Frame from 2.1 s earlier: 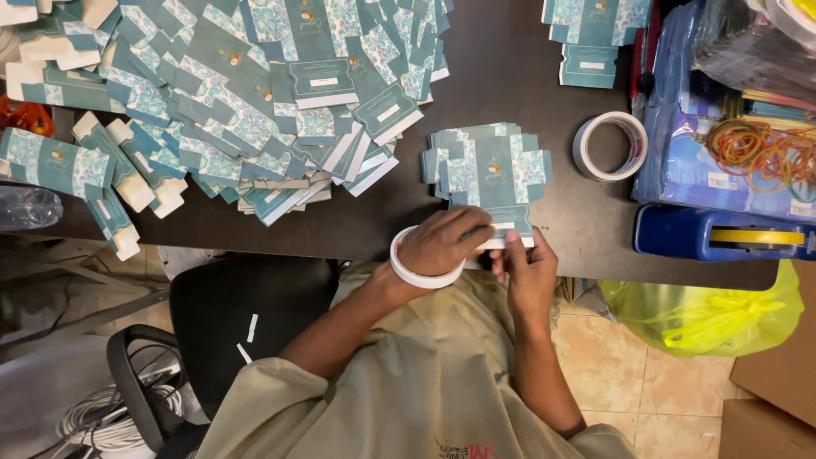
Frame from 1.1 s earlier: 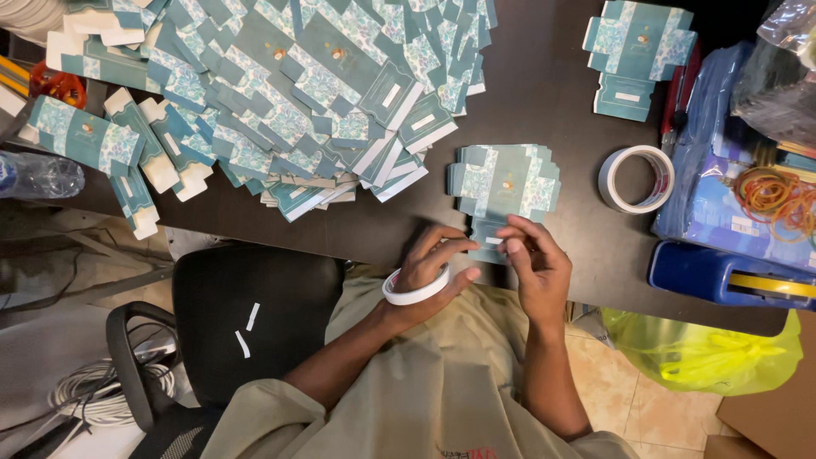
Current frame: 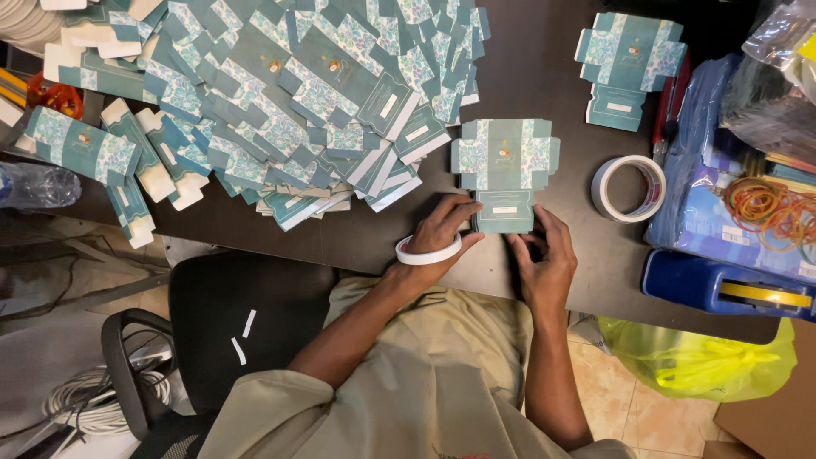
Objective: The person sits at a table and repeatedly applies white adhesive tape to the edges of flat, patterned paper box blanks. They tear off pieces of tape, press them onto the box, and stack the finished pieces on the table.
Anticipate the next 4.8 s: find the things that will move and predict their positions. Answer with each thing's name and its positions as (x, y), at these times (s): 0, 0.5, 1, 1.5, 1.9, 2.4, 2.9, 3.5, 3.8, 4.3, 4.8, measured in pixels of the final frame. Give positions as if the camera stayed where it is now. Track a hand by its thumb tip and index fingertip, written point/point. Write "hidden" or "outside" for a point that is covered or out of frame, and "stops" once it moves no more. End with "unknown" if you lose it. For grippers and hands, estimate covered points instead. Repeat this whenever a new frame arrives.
narrow white tape roll: (428, 249) (424, 243) (440, 265) (452, 240) (457, 244) (469, 226) (472, 228) (473, 228) (473, 228) (443, 216) (431, 215)
left hand: (481, 233)/(481, 206) (482, 232)/(478, 204) (483, 256)/(497, 204) (503, 252)/(518, 249) (507, 234)/(509, 234) (514, 222)/(513, 214) (516, 223)/(514, 218) (515, 220)/(510, 219) (515, 220)/(508, 219) (493, 211)/(495, 202) (483, 210)/(494, 204)
right hand: (511, 235)/(540, 206) (513, 231)/(537, 207) (472, 269)/(479, 249) (499, 256)/(500, 244) (516, 242)/(548, 226) (534, 231)/(539, 214) (531, 230)/(536, 215) (537, 229)/(537, 215) (537, 222)/(536, 213) (528, 222)/(534, 216) (528, 222)/(534, 217)

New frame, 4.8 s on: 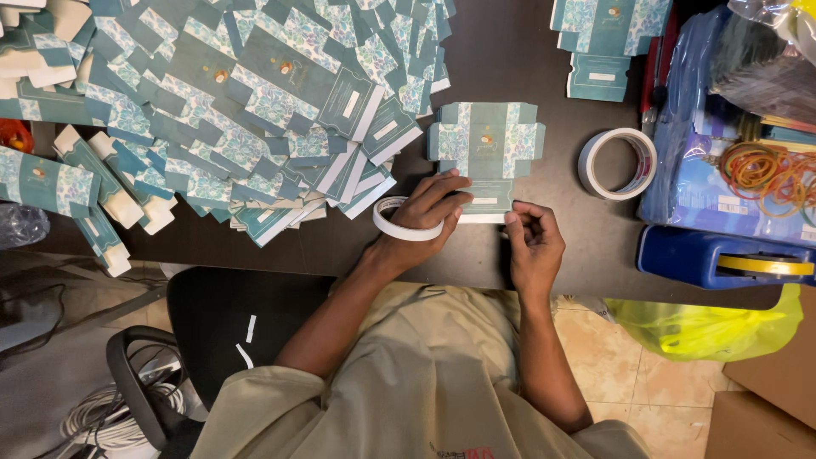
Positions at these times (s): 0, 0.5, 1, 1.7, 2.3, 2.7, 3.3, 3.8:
narrow white tape roll: (408, 219) (409, 220) (410, 222) (408, 223) (408, 218) (404, 220) (415, 219) (394, 229)
left hand: (461, 209)/(473, 200) (460, 208)/(472, 199) (460, 209)/(473, 198) (460, 210)/(472, 200) (454, 215)/(471, 204) (445, 214)/(470, 202) (438, 237)/(474, 203) (429, 221)/(451, 187)
right hand: (512, 213)/(518, 206) (511, 214)/(518, 207) (510, 213)/(525, 201) (519, 213)/(509, 192) (463, 215)/(485, 191) (458, 213)/(485, 191) (462, 212)/(482, 192) (468, 240)/(490, 206)

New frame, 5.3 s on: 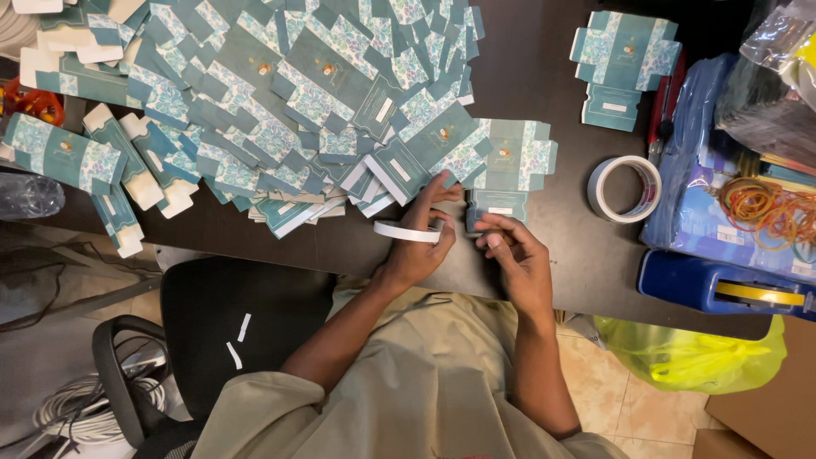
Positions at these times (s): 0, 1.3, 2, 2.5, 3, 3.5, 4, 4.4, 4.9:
narrow white tape roll: (408, 232) (420, 268) (429, 258) (432, 257) (449, 239) stops
teal floral box blank: (436, 143) (219, 182) (219, 182) hidden hidden hidden hidden hidden hidden
left hand: (449, 224)/(445, 175) (457, 274)/(474, 223) (479, 246)/(484, 239) (485, 247)/(489, 238) (505, 228)/(498, 223) stops
right hand: (489, 237)/(486, 215) (495, 242)/(491, 222) (506, 245)/(508, 232) (509, 243)/(516, 229) (550, 230)/(547, 219) (535, 230)/(535, 220) (533, 227)/(533, 218) (535, 226)/(533, 218) (526, 224)/(530, 215)

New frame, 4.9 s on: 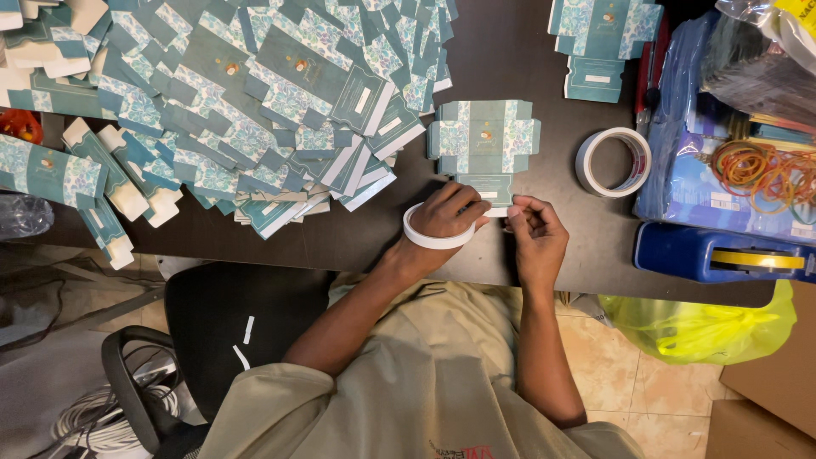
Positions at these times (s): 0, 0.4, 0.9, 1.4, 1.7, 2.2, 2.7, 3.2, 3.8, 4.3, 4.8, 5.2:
narrow white tape roll: (437, 226) (412, 213) (410, 216) (412, 218) (408, 211) (413, 214) (426, 223) (424, 246) (404, 229) (387, 237) (399, 240) (406, 242)
teal floral box blank: (486, 145) (488, 146) (487, 145) (487, 145) (488, 147) (490, 148) (483, 151) (490, 168) (497, 156) (539, 119) (419, 35) (419, 35)
teal floral box blank: hidden hidden hidden hidden hidden hidden hidden hidden hidden (456, 172) (477, 174) (480, 170)
stack of teal box blanks: (485, 145) (485, 145) (485, 145) (485, 145) (485, 145) (485, 145) (485, 145) (485, 145) (485, 145) (485, 145) (469, 171) (475, 164)
left hand: (487, 214)/(481, 212) (460, 201)/(472, 197) (460, 201)/(472, 197) (459, 201)/(472, 197) (455, 203)/(469, 200) (446, 213)/(471, 196) (474, 223)/(470, 204) (487, 249)/(482, 233) (467, 236)/(453, 208) (435, 234)/(424, 216) (454, 236)/(443, 223) (425, 234)/(456, 216)
right hand: (513, 209)/(517, 199) (510, 208)/(516, 200) (510, 207)/(516, 200) (504, 208)/(519, 189) (464, 205)/(475, 179) (460, 204)/(476, 179) (523, 209)/(522, 189) (516, 224)/(523, 219) (521, 216)/(521, 199) (545, 191)/(553, 176) (512, 217)/(521, 193) (509, 210)/(509, 191)

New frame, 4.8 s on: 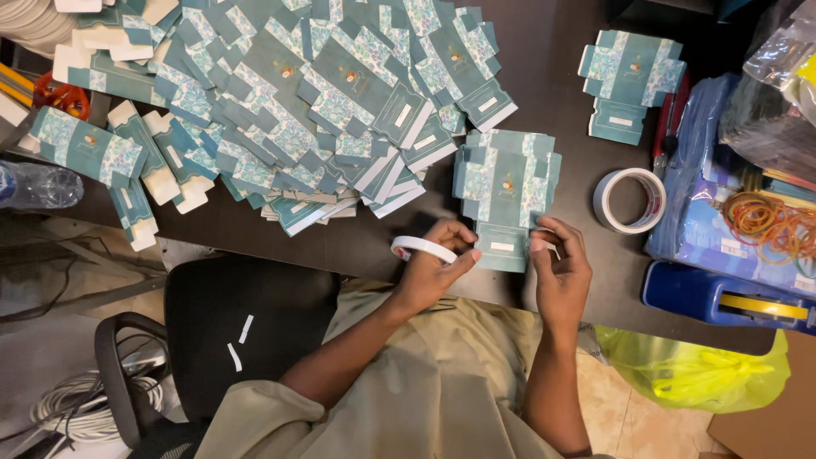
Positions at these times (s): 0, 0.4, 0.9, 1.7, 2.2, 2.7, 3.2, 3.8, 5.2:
narrow white tape roll: (423, 250) (438, 251) (462, 253) (464, 243) (472, 245) (477, 248) (477, 248) (439, 234) (432, 239)
teal floral box blank: (506, 195) (515, 190) (518, 188) (513, 178) stops
stack of teal box blanks: (504, 190) (511, 184) (507, 173) stops
left hand: (478, 252)/(468, 238) (460, 244)/(487, 232) (517, 253)/(517, 247) (508, 241)/(506, 232) (508, 240)/(510, 233) (508, 239)/(510, 236) (505, 239)/(509, 238) (481, 228)/(493, 218) (474, 226)/(493, 217)
right hand: (537, 239)/(547, 218) (536, 232)/(537, 214) (533, 258)/(540, 249) (526, 248)/(542, 234) (527, 243)/(538, 230) (526, 244)/(537, 231) (536, 241)/(534, 233) (529, 232)/(534, 232) (529, 232)/(534, 232)

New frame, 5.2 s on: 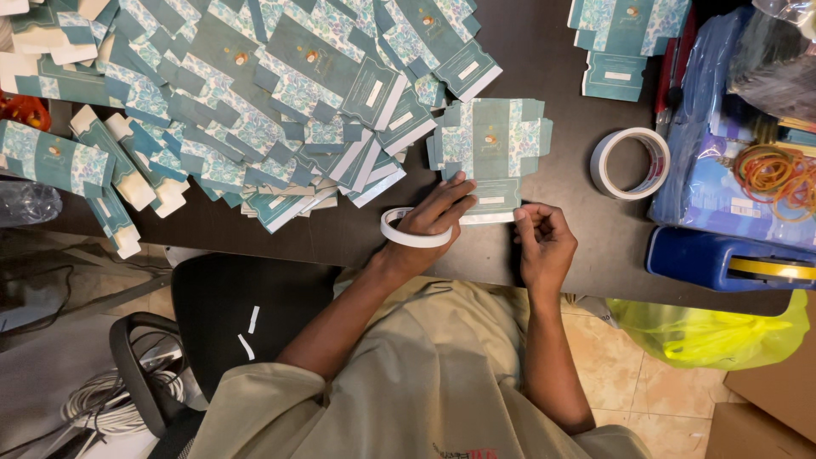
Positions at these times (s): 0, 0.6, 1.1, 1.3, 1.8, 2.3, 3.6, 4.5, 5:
narrow white tape roll: (416, 227) (414, 223) (419, 224) (409, 224) (400, 243) (406, 244) (418, 234) (425, 216) (450, 231)
teal floral box blank: (491, 149) (490, 152) (490, 152) (489, 154) (497, 165) (507, 165) outside stops
left hand: (458, 210)/(478, 199) (457, 212)/(478, 202) (448, 233)/(479, 203) (446, 223)/(476, 204) (447, 228)/(463, 232) (450, 237)/(464, 242) (473, 217)/(474, 205) (472, 197)/(476, 190) (489, 211)/(491, 209)
right hand: (519, 210)/(525, 208) (470, 210)/(479, 190) (469, 210)/(479, 188) (497, 213)/(484, 191) (556, 220)/(554, 205) (553, 214)/(551, 202) (517, 230)/(540, 201) (513, 216)/(529, 189) (509, 217)/(526, 188)

